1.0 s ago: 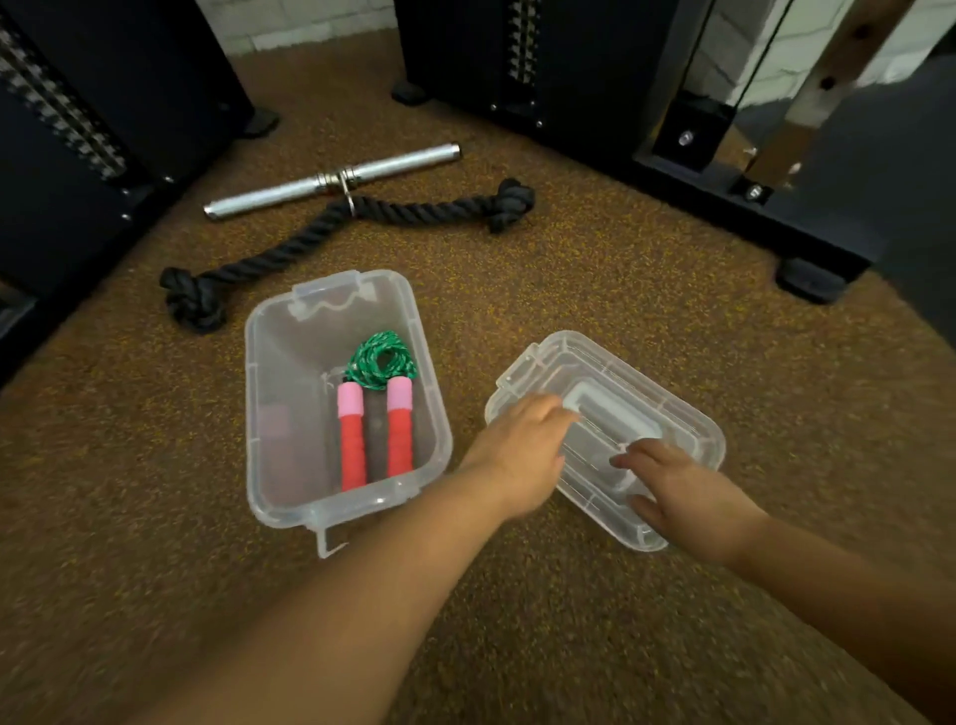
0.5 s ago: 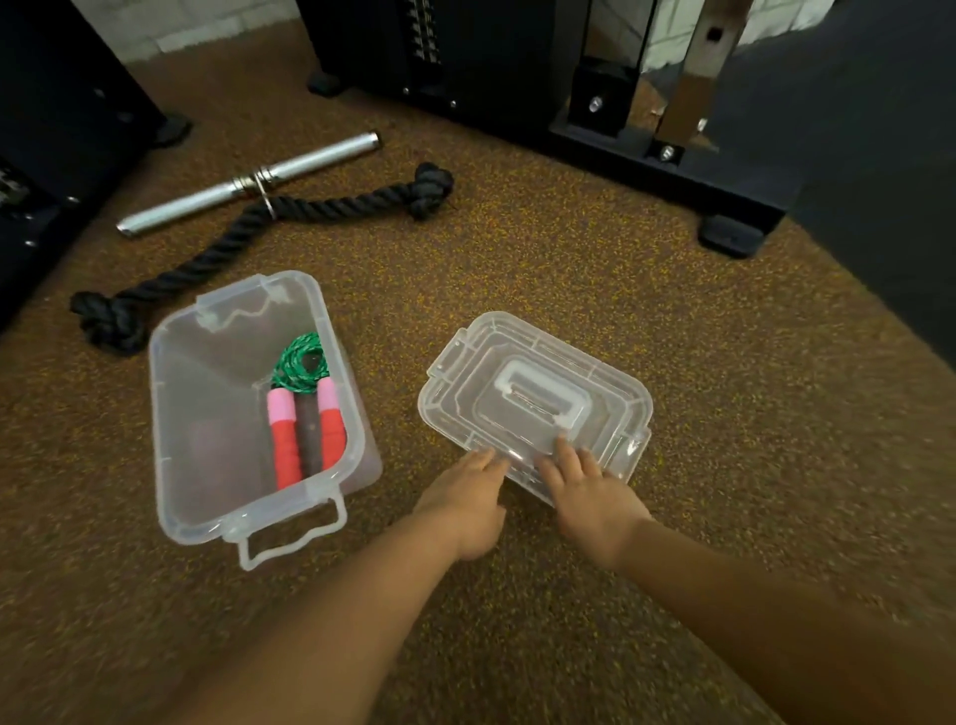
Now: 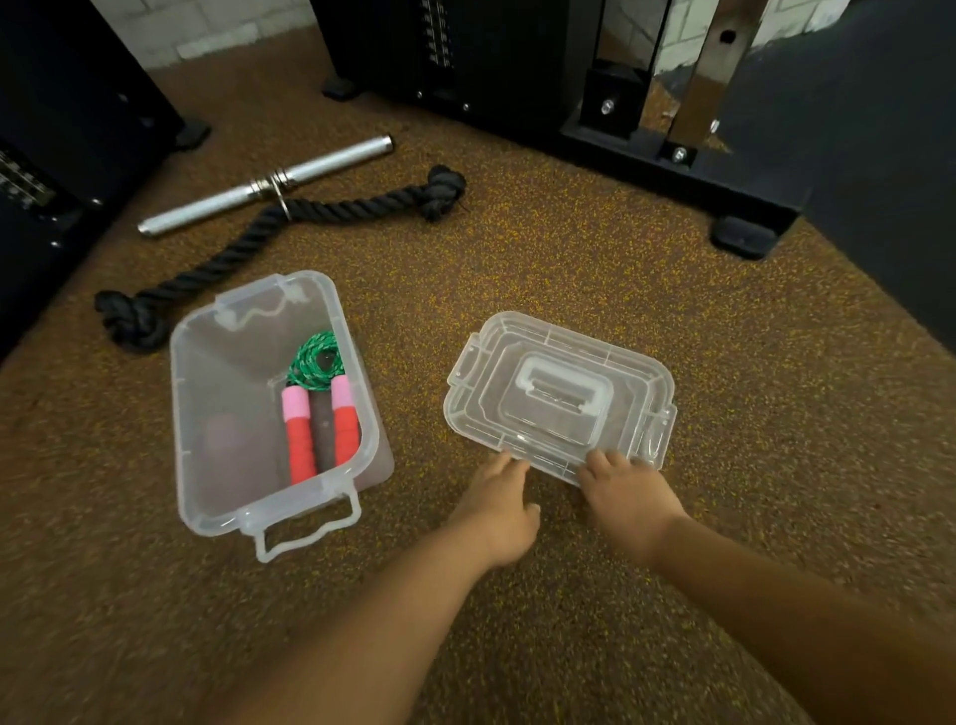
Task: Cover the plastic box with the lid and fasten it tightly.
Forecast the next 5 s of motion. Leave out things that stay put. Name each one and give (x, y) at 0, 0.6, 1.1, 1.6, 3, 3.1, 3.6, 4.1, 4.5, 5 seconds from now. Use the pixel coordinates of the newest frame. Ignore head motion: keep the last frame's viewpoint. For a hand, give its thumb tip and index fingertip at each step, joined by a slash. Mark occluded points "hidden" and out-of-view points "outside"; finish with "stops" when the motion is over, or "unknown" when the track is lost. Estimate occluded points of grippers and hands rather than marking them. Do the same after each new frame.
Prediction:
clear plastic lid with handle: (560, 401) (526, 364) (447, 347) (242, 385) (259, 406) (249, 410) (244, 412) (250, 412) (239, 413) (262, 404)
left hand: (539, 495)/(527, 445) (468, 404)/(498, 411) (385, 387)/(373, 347) (181, 445)/(187, 412) (184, 459)/(183, 454) (221, 466)/(190, 420) (277, 538)/(267, 444) (288, 540)/(267, 434) (289, 535)/(267, 436) (229, 365)/(235, 338)
right hand: (601, 504)/(580, 464) (631, 356)/(612, 367) (548, 387)/(530, 372) (342, 404)/(330, 391) (341, 420)/(342, 424) (337, 420)/(356, 427) (313, 503)/(371, 396) (345, 531)/(312, 456) (305, 514)/(300, 469) (257, 415)/(247, 371)

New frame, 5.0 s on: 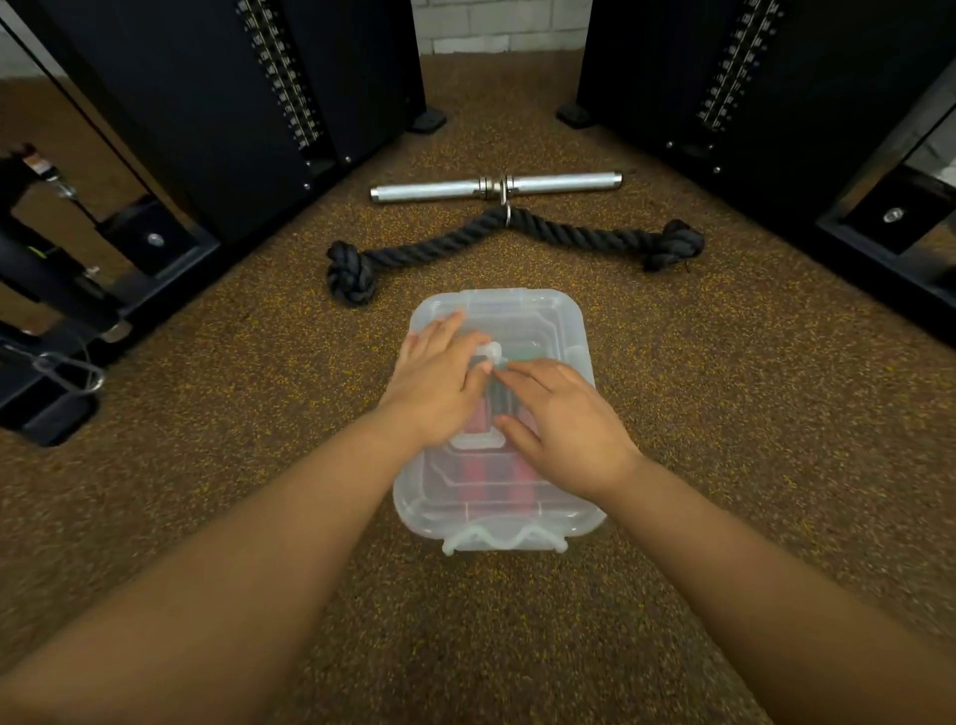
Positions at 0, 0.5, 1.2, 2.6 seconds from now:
clear plastic lid with handle: (499, 410) (498, 423) (490, 428) (483, 425)
left hand: (484, 362)/(485, 334) (468, 291)/(434, 305) (481, 302)/(446, 310) (415, 474)/(386, 424)
right hand: (502, 421)/(499, 374) (506, 435)/(495, 394) (495, 442)/(485, 402) (575, 444)/(583, 392)

